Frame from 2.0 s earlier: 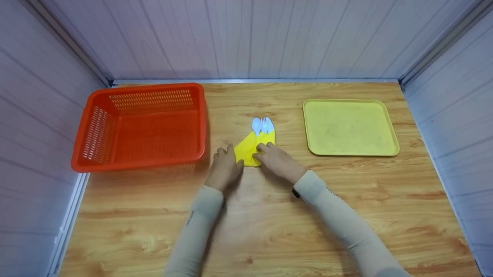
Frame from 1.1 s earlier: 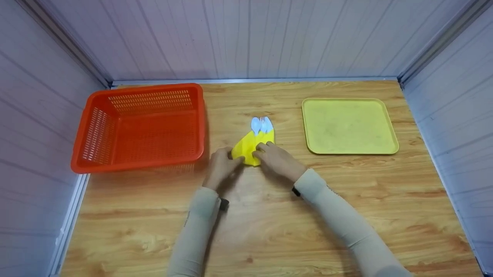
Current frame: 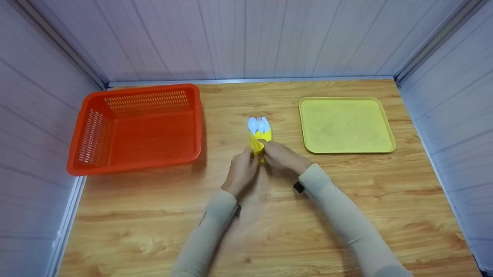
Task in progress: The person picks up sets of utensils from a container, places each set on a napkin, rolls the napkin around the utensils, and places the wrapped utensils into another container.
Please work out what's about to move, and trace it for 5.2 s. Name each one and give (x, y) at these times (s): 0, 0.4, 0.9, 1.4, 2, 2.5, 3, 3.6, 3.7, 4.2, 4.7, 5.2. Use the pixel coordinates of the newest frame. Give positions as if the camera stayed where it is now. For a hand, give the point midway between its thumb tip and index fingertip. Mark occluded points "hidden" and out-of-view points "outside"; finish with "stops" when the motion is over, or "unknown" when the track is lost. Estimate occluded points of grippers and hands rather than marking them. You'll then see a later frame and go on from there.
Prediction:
yellow napkin bundle with pale blue utensils: (260, 141) (261, 141) (261, 141) (262, 141) (262, 141) (263, 141) (265, 140) (267, 144) (266, 143) (266, 146) (266, 152) (258, 148)
left hand: (256, 152) (260, 158) (263, 161) (266, 166) (263, 160) (257, 146) (262, 148) (266, 153) (265, 152) (263, 158) (264, 164) (261, 159)
right hand: (257, 145) (261, 145) (264, 144) (270, 153) (271, 154) (272, 153) (272, 153) (272, 157) (271, 156) (275, 166) (277, 171) (274, 164)

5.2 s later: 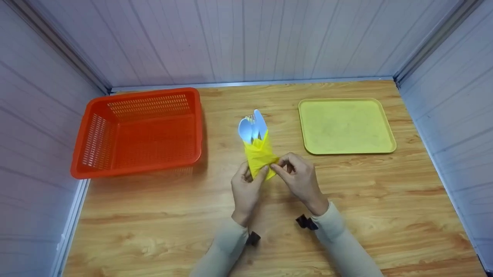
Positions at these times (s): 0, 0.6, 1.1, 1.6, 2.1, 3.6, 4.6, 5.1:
yellow napkin bundle with pale blue utensils: (258, 149) (259, 150) (265, 150) (265, 153) (263, 153) (183, 117) (184, 134) (185, 135)
left hand: (261, 161) (264, 160) (264, 160) (263, 162) (263, 164) (187, 131) (180, 142) (181, 144)
right hand: (273, 165) (270, 158) (272, 164) (271, 168) (270, 170) (278, 173) (278, 178) (275, 181)

